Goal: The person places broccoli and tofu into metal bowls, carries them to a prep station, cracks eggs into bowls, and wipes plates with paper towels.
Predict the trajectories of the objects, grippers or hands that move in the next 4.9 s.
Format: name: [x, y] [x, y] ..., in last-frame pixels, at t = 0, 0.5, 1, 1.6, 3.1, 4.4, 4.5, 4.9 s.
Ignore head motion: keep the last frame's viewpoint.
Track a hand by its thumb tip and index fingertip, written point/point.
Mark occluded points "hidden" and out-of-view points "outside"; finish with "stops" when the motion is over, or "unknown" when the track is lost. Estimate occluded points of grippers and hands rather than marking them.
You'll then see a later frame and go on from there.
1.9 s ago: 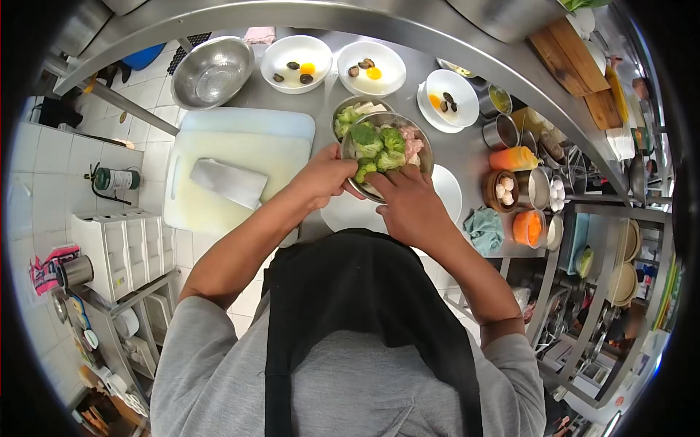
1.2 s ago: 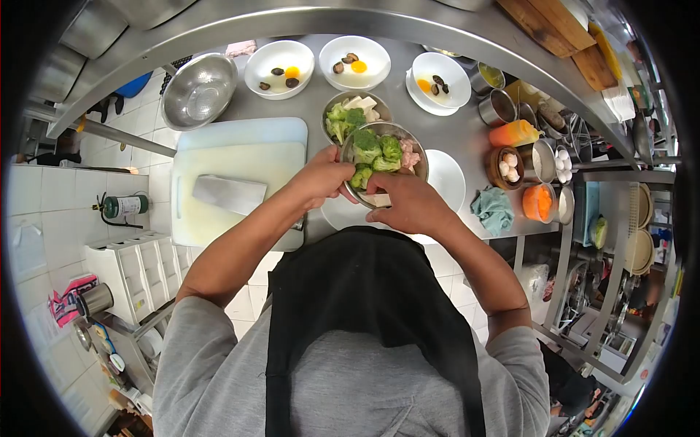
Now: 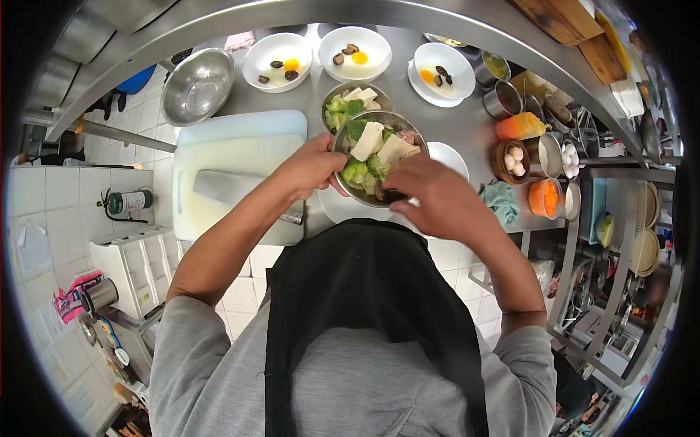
metal bowl of broccoli, meat and large tofu slices: [380, 157] [392, 149] [406, 111] [437, 112] [391, 106] stops
metal bowl of broccoli, meat and tofu cubes: [354, 109] [354, 109] [354, 109] [354, 109] [326, 138] [351, 145] stops
left hand: [342, 162]/[348, 154] [354, 154]/[360, 146] [379, 119]/[379, 113] [322, 104]/[312, 94] [300, 161]/[301, 150] [325, 159]/[320, 155] stops
right hand: [401, 208]/[392, 185] [401, 205]/[404, 189] [453, 129]/[450, 133] [461, 128]/[466, 128] [358, 150]/[357, 126] [355, 195]/[355, 169] [355, 195]/[358, 170] [354, 179]/[357, 168]

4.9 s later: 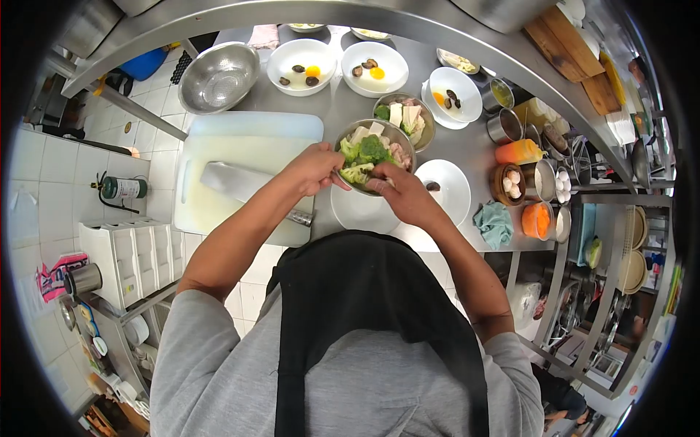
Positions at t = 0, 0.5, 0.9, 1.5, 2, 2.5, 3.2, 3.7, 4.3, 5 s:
metal bowl of broccoli, meat and tofu cubes: [374, 157] [361, 139] [342, 129] [341, 110] [343, 103] stops
left hand: [342, 163]/[341, 159] [327, 148]/[324, 144] [311, 139]/[307, 134] [312, 114]/[308, 111] [313, 103]/[309, 101] [312, 106]/[302, 105] [345, 147]/[335, 131] [381, 189]/[373, 172] [462, 218]/[463, 205] [437, 243]/[434, 230]
right hand: [374, 184]/[376, 174] [398, 184]/[393, 172] [415, 228]/[414, 221] [399, 237]/[409, 232] [414, 173]/[418, 173] [454, 167]/[435, 180] [380, 111]/[390, 89] [505, 211]/[490, 211] [491, 213]/[493, 211] [550, 198]/[554, 194]

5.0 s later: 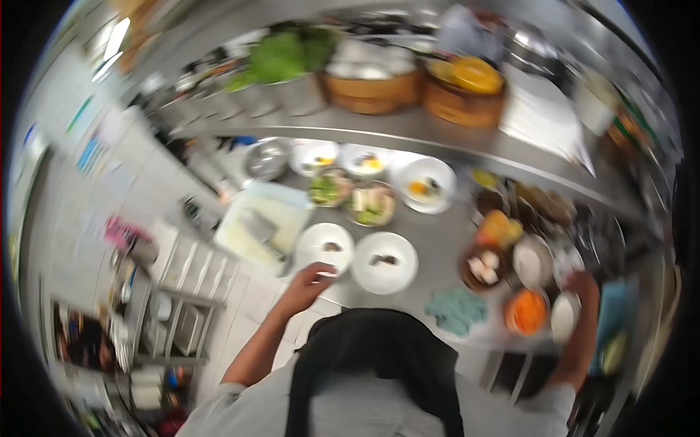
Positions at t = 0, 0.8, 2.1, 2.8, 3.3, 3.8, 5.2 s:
white egg: hidden hidden [405, 279] [377, 266] [388, 258] hidden [137, 180]
white egg: hidden hidden [289, 273] [273, 277] [269, 279] [272, 276] [220, 308]
left hand: [331, 280]/[334, 272] [366, 277]/[372, 271] [294, 257]/[297, 267] [275, 261]/[280, 269] [268, 263]/[276, 271] [271, 262]/[281, 267] [215, 300]/[222, 301]
right hand: [564, 291]/[571, 285] [575, 265]/[577, 270] [397, 279]/[409, 267] [374, 274]/[382, 261] [382, 268]/[389, 253] [378, 261]/[388, 243] [136, 183]/[133, 174]

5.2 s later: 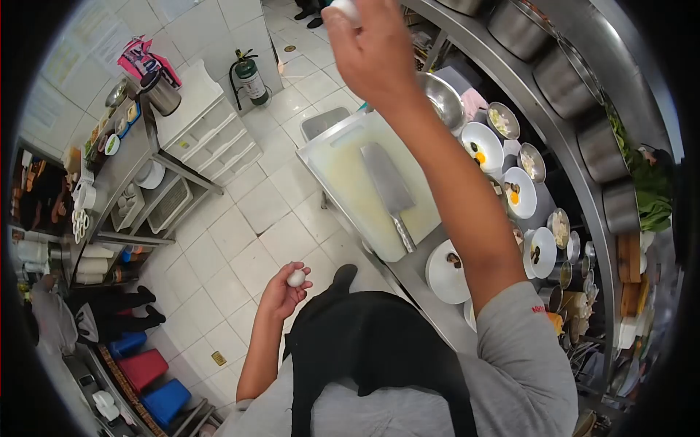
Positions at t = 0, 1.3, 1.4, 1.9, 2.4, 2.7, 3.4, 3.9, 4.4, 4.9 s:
white egg: [295, 277] [470, 312] [463, 302] [460, 283] [457, 265] [511, 277] [438, 207] [323, 95] [263, 110] hidden
left hand: [291, 264]/[299, 266] [443, 281]/[442, 283] [442, 281]/[441, 283] [429, 273]/[427, 272] [412, 266]/[413, 267] [416, 258]/[416, 260] [359, 255]/[363, 248] [232, 188]/[237, 194] [171, 185]/[172, 185] [148, 190]/[150, 190]
right hand: [337, 13]/outside [465, 307]/[481, 303] [456, 303]/[471, 298] [446, 276]/[457, 265] [450, 271]/[465, 263] [504, 278]/[505, 268] [451, 196]/[437, 192] [318, 104]/[330, 82] [261, 114]/[262, 103] [263, 123]/[265, 117]

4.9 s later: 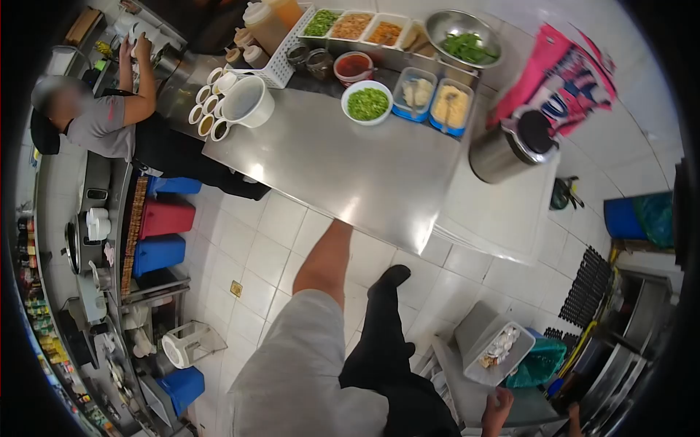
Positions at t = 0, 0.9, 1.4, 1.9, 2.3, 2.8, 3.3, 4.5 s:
small white plate: hidden hidden hidden hidden [338, 251] outside outside outside
small white plate: hidden hidden hidden hidden [343, 274] outside outside outside
left hand: [347, 189]/[349, 186] [347, 184]/[349, 183] [346, 173]/[349, 173] [341, 172]/[344, 174] [322, 255]/[320, 252] outside outside outside
right hand: [492, 398]/[499, 390] [483, 377]/[490, 373] [454, 398]/[460, 395] [435, 412]/[438, 410] [380, 434]/[384, 431] outside outside outside

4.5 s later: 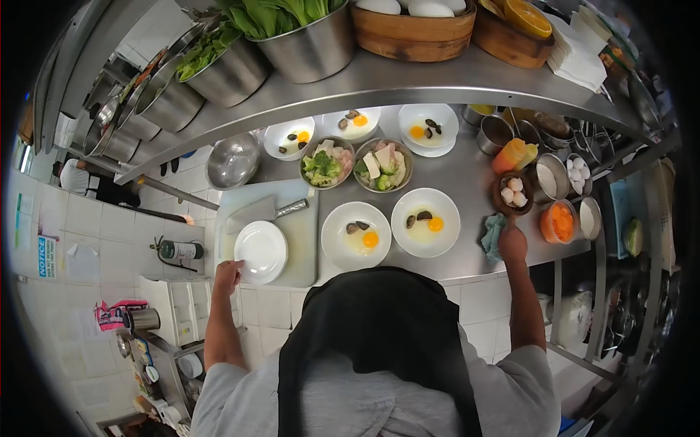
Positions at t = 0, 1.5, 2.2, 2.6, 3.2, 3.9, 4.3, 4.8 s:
small white plate: [260, 252] [260, 232] [280, 231] [311, 226] [315, 231] [351, 209] [324, 221] [273, 217]
white paper towel: [576, 52] [576, 52] [576, 52] [573, 41] [571, 37] [342, 225] [318, 231] [277, 223]
left hand: [241, 262]/[239, 266] [240, 258]/[249, 241] [257, 246]/[266, 229] [283, 238]/[294, 220] [285, 238]/[297, 225] [290, 204]/[329, 195] [300, 226]/[305, 215] [251, 227]/[252, 220]
right hand: [500, 228]/[509, 220] [347, 179]/[343, 176] [536, 151]/[532, 139] [583, 30]/[585, 30] [583, 29]/[580, 30] [355, 244]/[350, 229] [322, 233]/[317, 215] [295, 139]/[301, 140]

